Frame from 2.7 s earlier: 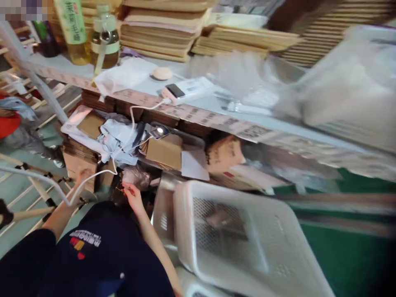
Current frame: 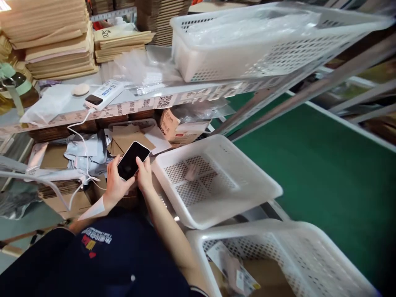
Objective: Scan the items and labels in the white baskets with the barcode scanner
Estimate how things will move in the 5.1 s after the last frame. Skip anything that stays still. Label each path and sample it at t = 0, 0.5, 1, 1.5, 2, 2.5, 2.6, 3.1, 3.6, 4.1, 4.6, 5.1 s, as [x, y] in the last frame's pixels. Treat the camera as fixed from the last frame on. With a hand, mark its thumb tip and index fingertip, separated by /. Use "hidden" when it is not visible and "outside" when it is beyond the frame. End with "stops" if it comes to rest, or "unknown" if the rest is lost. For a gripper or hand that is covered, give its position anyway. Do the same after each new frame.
smartphone in a white case: [133, 161] [119, 171] [112, 170] [110, 172] [114, 176] [112, 177] [113, 178] [112, 182] [110, 184] [111, 186] [111, 185] [108, 185]
left hand: [133, 175]/[120, 156] [109, 162]/[115, 168] [104, 163]/[108, 167] [102, 164]/[105, 169] [111, 176]/[114, 171] [104, 172]/[111, 171] [104, 172]/[111, 171] [108, 177]/[109, 177] [116, 176]/[104, 168] [105, 173]/[109, 175] [106, 176]/[107, 180] [101, 175]/[104, 180]
right hand: [137, 158]/[137, 151] [120, 167]/[123, 156] [108, 181]/[117, 158] [111, 178]/[117, 164] [111, 186]/[122, 167] [109, 188]/[121, 169] [109, 189]/[122, 170] [108, 194]/[121, 173] [104, 198]/[117, 176] stops

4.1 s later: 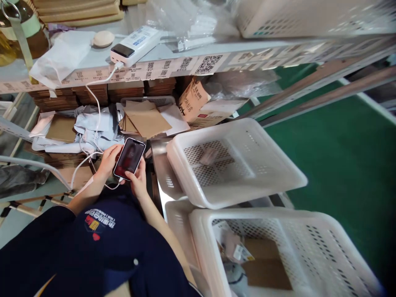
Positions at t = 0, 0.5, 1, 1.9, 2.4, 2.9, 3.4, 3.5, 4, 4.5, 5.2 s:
left hand: [122, 146]/[125, 149] [123, 149]/[122, 154] [118, 147]/[120, 153] [112, 144]/[124, 149] [109, 145]/[120, 149] [109, 143]/[120, 147] [112, 143]/[122, 147] [111, 143]/[123, 146] [120, 150]/[133, 152] [120, 154]/[134, 155] [117, 156]/[133, 155]
right hand: [124, 170]/[136, 153] [124, 174]/[136, 151] [122, 172]/[135, 151] [129, 175]/[131, 163] [122, 184]/[119, 175] [125, 179]/[127, 165] [120, 178]/[122, 161] [122, 178]/[127, 162] [125, 173]/[129, 156] [120, 171]/[123, 152] [128, 179]/[137, 159]

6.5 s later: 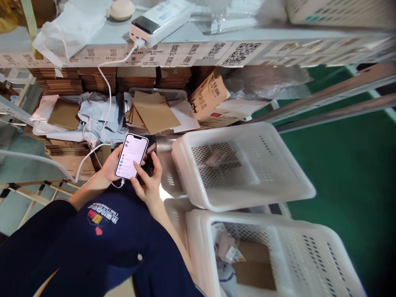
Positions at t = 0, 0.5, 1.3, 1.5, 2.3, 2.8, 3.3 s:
smartphone in a white case: [131, 157] [132, 157] [129, 157] [129, 157] [135, 142] [135, 136] [136, 137]
left hand: [124, 146]/[143, 145] [125, 147]/[143, 147] [123, 146]/[140, 145] [122, 146]/[139, 144] [123, 129]/[149, 131] [122, 123]/[148, 123] [123, 123]/[150, 124]
right hand: [133, 175]/[133, 163] [135, 177]/[141, 161] [131, 177]/[141, 159] [130, 177]/[141, 160] [131, 181]/[149, 164] [130, 182]/[147, 164] [129, 180]/[144, 164]

